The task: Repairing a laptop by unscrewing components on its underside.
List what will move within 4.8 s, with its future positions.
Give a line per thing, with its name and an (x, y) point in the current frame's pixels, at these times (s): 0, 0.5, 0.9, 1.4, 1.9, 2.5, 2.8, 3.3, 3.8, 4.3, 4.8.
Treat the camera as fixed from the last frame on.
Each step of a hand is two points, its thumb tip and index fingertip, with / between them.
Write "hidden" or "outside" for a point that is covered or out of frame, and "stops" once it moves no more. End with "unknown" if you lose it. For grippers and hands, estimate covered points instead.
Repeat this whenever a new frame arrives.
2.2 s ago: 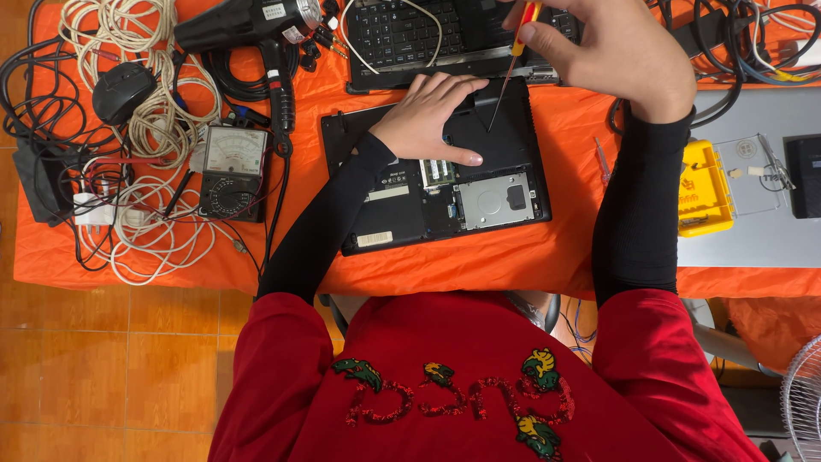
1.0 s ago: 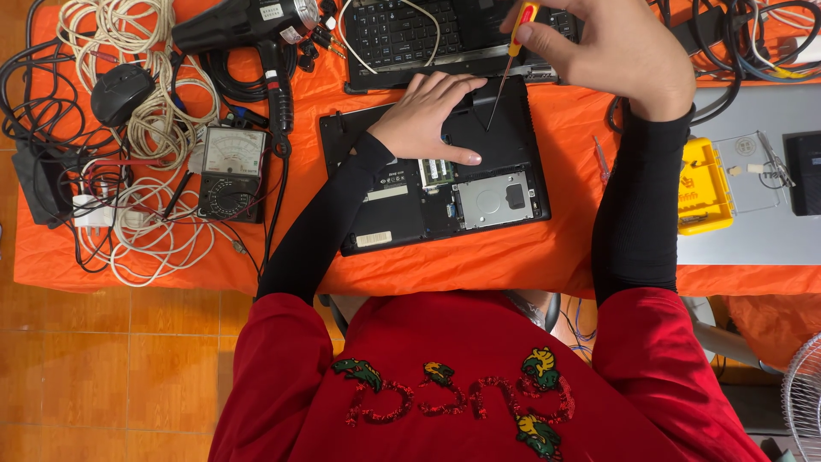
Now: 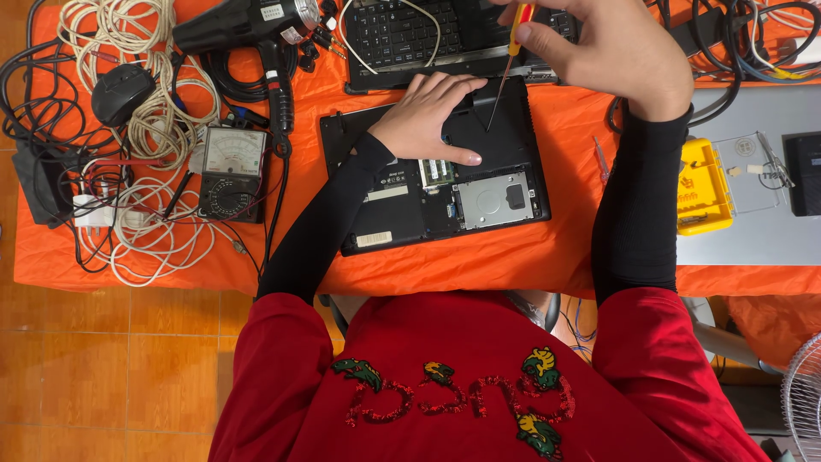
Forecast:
right hand: (521, 33)/(512, 15) (524, 34)/(516, 20) (528, 34)/(516, 20) (521, 30)/(514, 5) (516, 33)/(514, 14) (514, 42)/(505, 13) (518, 36)/(517, 20) (516, 35)/(515, 25) (524, 36)/(522, 21) (525, 36)/(518, 30) (528, 42)/(516, 21)

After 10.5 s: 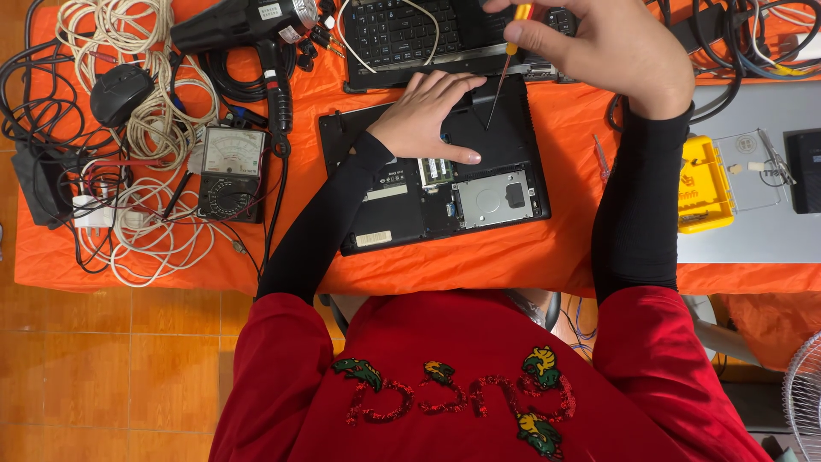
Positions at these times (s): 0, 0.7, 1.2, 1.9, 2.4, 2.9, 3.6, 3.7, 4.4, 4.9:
yellow and red screwdriver: (511, 50) hidden hidden (529, 41) outside outside outside outside outside outside
left hand: (476, 165)/(481, 80) (476, 170)/(479, 82) (475, 171)/(476, 82) (479, 170)/(467, 46) (481, 172)/(471, 44) (486, 157)/(485, 23) (483, 154)/(490, 28) (486, 155)/(499, 27) (485, 159)/(503, 35) (494, 154)/(500, 27)

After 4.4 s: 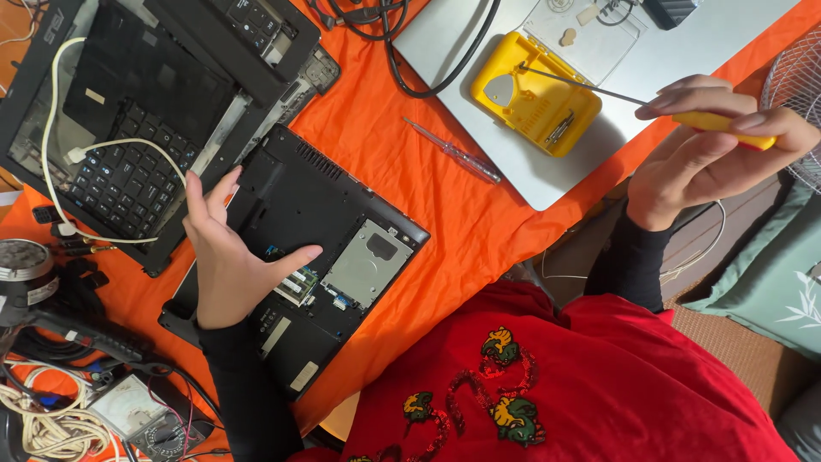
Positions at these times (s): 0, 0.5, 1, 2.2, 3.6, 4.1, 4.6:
yellow and red screwdriver: (667, 112) (668, 95) (674, 83) (370, 126) (290, 209) stops
left hand: (316, 245)/(191, 177) (314, 241)/(182, 173) (308, 243)/(167, 178) (275, 259)/(225, 231) (268, 245)/(235, 221) stops
right hand: (722, 139)/(738, 119) (724, 125)/(736, 102) (745, 105)/(761, 68) (413, 134)/(378, 99) (300, 202)/(306, 176) stops

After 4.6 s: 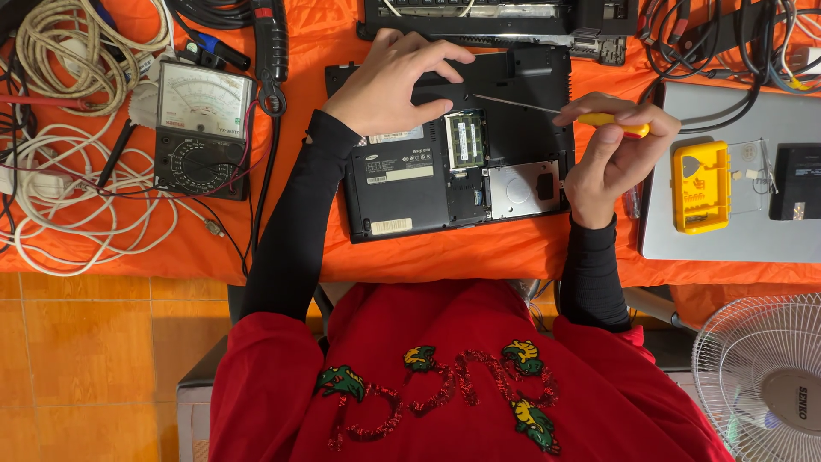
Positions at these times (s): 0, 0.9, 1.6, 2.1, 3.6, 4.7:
yellow and red screwdriver: (573, 115) (572, 115) (700, 77) (674, 88) (660, 91) (649, 88)
left hand: (447, 104)/(468, 60) (446, 101)/(467, 60) (456, 86)/(443, 87) (464, 81)/(461, 78) (441, 87)/(438, 79) (440, 77)/(441, 65)
right hand: (611, 124)/(623, 115) (614, 123)/(626, 113) (748, 102)/(757, 69) (716, 110)/(723, 81) (702, 111)/(712, 78) (693, 104)/(702, 76)

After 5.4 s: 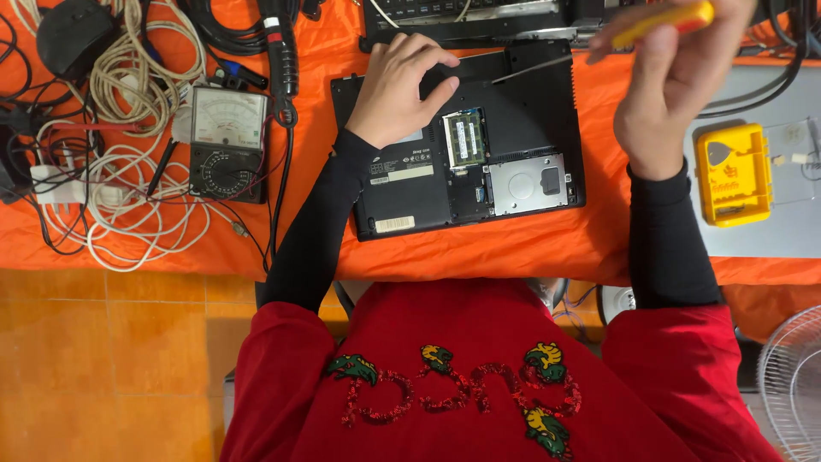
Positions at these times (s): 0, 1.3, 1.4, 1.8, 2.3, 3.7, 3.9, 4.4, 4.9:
yellow and red screwdriver: (605, 46) (499, 38) (496, 32) (498, 35) (514, 17) outside outside outside outside
left hand: (452, 82)/(451, 67) (461, 86)/(453, 80) (461, 83)/(453, 77) (462, 81)/(455, 75) (465, 77)/(457, 73) (472, 53)/(465, 45) (471, 58)/(466, 52) (469, 56)/(463, 40) (470, 59)/(466, 45)
right hand: (663, 30)/(673, 4) (514, 25)/outside (510, 12)/outside (502, 23)/outside (529, 4)/outside (495, 17)/outside outside outside outside

